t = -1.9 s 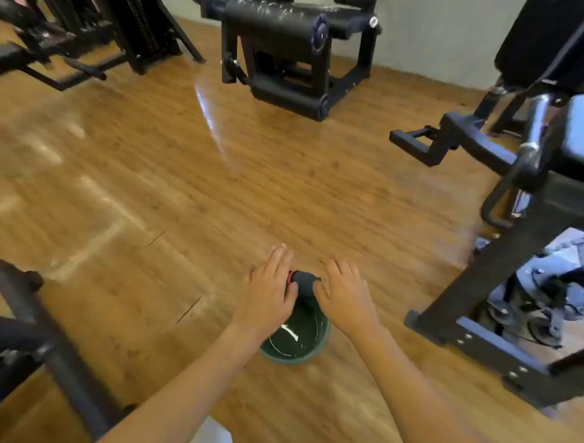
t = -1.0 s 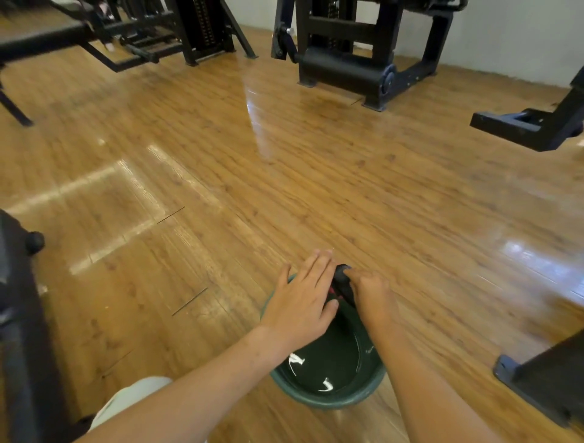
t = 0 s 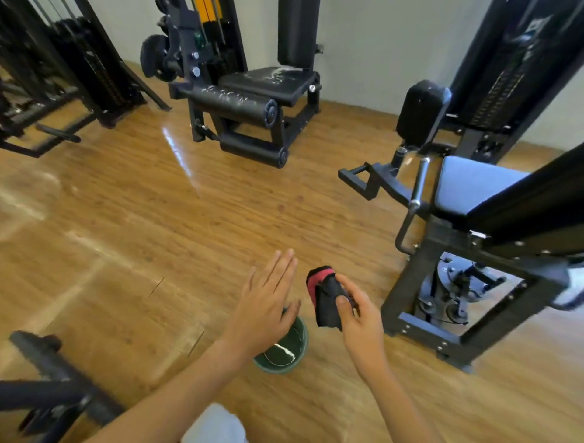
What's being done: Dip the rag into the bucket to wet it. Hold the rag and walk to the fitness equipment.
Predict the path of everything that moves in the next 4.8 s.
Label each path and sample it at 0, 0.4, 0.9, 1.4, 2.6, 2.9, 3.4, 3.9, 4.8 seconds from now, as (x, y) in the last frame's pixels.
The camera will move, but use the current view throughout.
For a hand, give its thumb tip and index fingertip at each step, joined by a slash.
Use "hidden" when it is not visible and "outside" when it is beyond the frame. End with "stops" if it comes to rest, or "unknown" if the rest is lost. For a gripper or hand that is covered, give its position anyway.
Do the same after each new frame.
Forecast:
black and pink rag: (328, 296) (332, 229) (580, 337) hidden outside outside outside outside outside
left hand: (296, 300)/(292, 260) (295, 229)/(307, 187) (477, 301)/(553, 249) outside outside outside outside outside outside
right hand: (339, 298)/(335, 277) (346, 234)/(348, 212) outside unknown

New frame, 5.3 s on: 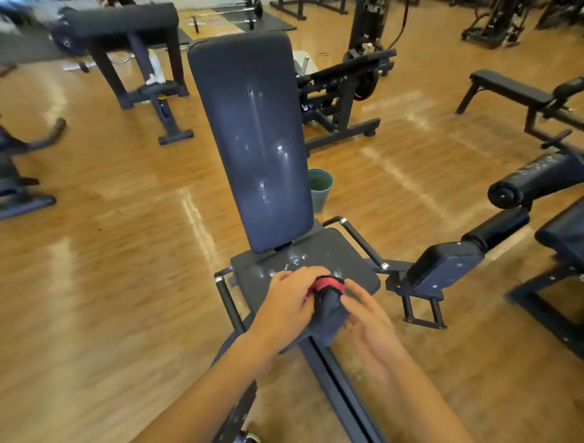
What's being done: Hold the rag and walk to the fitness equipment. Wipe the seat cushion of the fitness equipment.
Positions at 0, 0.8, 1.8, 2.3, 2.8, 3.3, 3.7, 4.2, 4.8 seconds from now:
black and pink rag: (327, 309) (320, 270) (294, 263) (293, 264) (288, 266) (289, 269) (286, 265) (285, 282) (280, 282)
left hand: (309, 292)/(331, 274) (281, 271)/(270, 249) (270, 285)/(260, 265) (270, 285)/(259, 267) (266, 287)/(259, 271) (265, 291)/(255, 277) (265, 293)/(250, 281) stops
right hand: (341, 300)/(339, 280) (324, 265)/(318, 257) (285, 269)/(287, 259) (287, 269)/(288, 260) (281, 271)/(282, 260) (285, 281)/(283, 267) (281, 272)/(279, 260) (280, 293)/(276, 282) (283, 297)/(273, 280)

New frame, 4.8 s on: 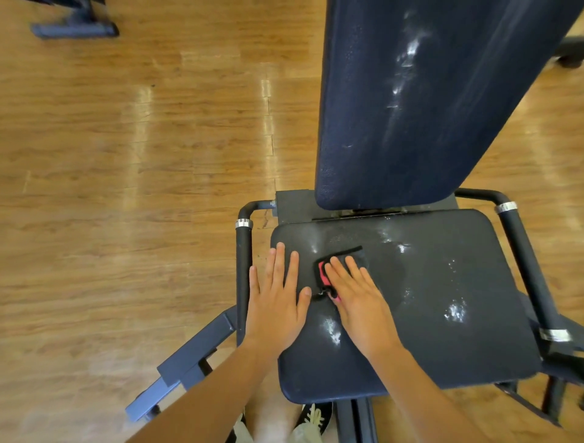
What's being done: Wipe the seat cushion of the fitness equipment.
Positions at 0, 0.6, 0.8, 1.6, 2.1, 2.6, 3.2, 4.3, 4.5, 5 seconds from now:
black and pink rag: (341, 274) (361, 311) (362, 291) (321, 361) (326, 347) (313, 362) (320, 358) (363, 350) (362, 351) (376, 354)
left hand: (303, 287)/(290, 253) (309, 266)/(302, 235) (318, 261)/(318, 230) (322, 260)/(322, 228) (328, 261)/(322, 229) stops
right hand: (336, 300)/(331, 265) (363, 353)/(351, 305) (348, 308)/(354, 278) (321, 388)/(319, 348) (320, 366)/(327, 338) (302, 383)/(311, 353) (308, 384)/(319, 349) (335, 380)/(347, 343) (345, 390)/(352, 343) (374, 362)/(381, 340)

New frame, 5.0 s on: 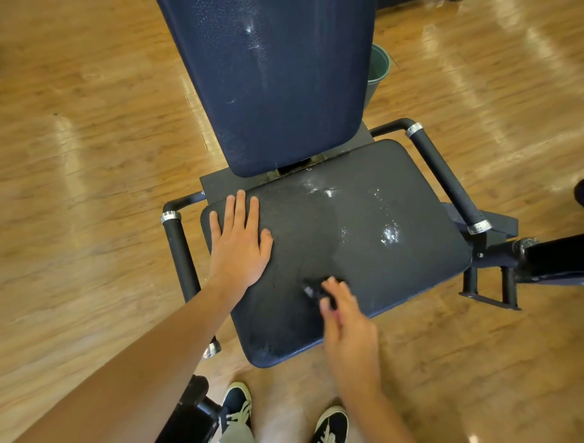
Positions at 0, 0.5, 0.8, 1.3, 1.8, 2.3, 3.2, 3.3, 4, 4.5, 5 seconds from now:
black and pink rag: (321, 292) (312, 303) (369, 266) (386, 268) (354, 289) (358, 281) (378, 252) (381, 249) (379, 251) (406, 238) (408, 240)
right hand: (319, 299)/(324, 280) (307, 319)/(307, 295) (357, 271)/(360, 256) (408, 254)/(396, 260) (349, 319)/(338, 287) (387, 311)/(353, 284) (410, 290)/(380, 251) (399, 282)/(380, 248) (377, 274)/(372, 245) (392, 251)/(392, 235) (414, 266)/(401, 239)

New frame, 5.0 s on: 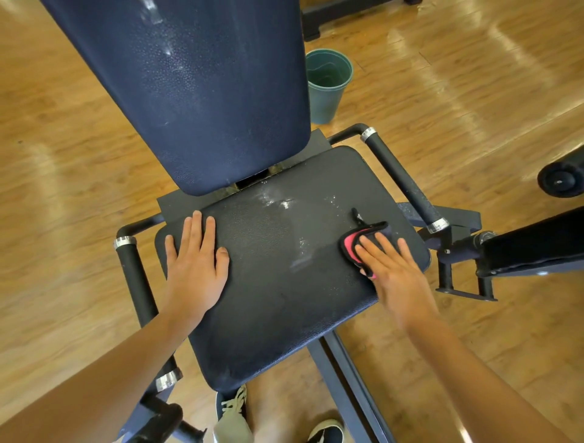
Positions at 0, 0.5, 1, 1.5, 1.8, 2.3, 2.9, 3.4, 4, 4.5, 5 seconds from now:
black and pink rag: (367, 246) (384, 243) (352, 250) (353, 249) (388, 226) (329, 230) (310, 255) (306, 256) (394, 244) (387, 236) (395, 234)
left hand: (218, 245)/(205, 219) (218, 246)/(206, 218) (218, 246)/(205, 218) (237, 245)/(231, 216) (273, 249)/(259, 218) (271, 250)/(259, 220) stops
right hand: (375, 271)/(361, 245) (382, 263)/(377, 240) (347, 270)/(345, 251) (347, 258)/(344, 240) (390, 207)/(394, 201) (337, 257)/(324, 226) (330, 275)/(309, 255) (321, 286)/(302, 262) (378, 259)/(372, 242) (375, 247)/(376, 230) (381, 247)/(383, 229)

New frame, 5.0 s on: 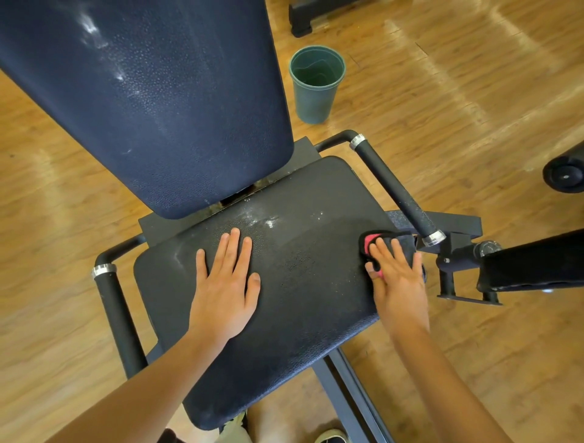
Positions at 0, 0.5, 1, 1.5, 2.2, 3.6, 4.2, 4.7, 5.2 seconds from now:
black and pink rag: (387, 252) (377, 250) (373, 224) (368, 217) (374, 254) (345, 215) (345, 220) (338, 196) (338, 180)
right hand: (373, 266)/(374, 246) (360, 262)/(360, 240) (347, 220)/(348, 205) (348, 214)/(348, 198) (367, 268)/(367, 243) (335, 227)/(332, 198) (345, 234)/(333, 204) (341, 205)/(330, 183) (323, 186)/(323, 173)

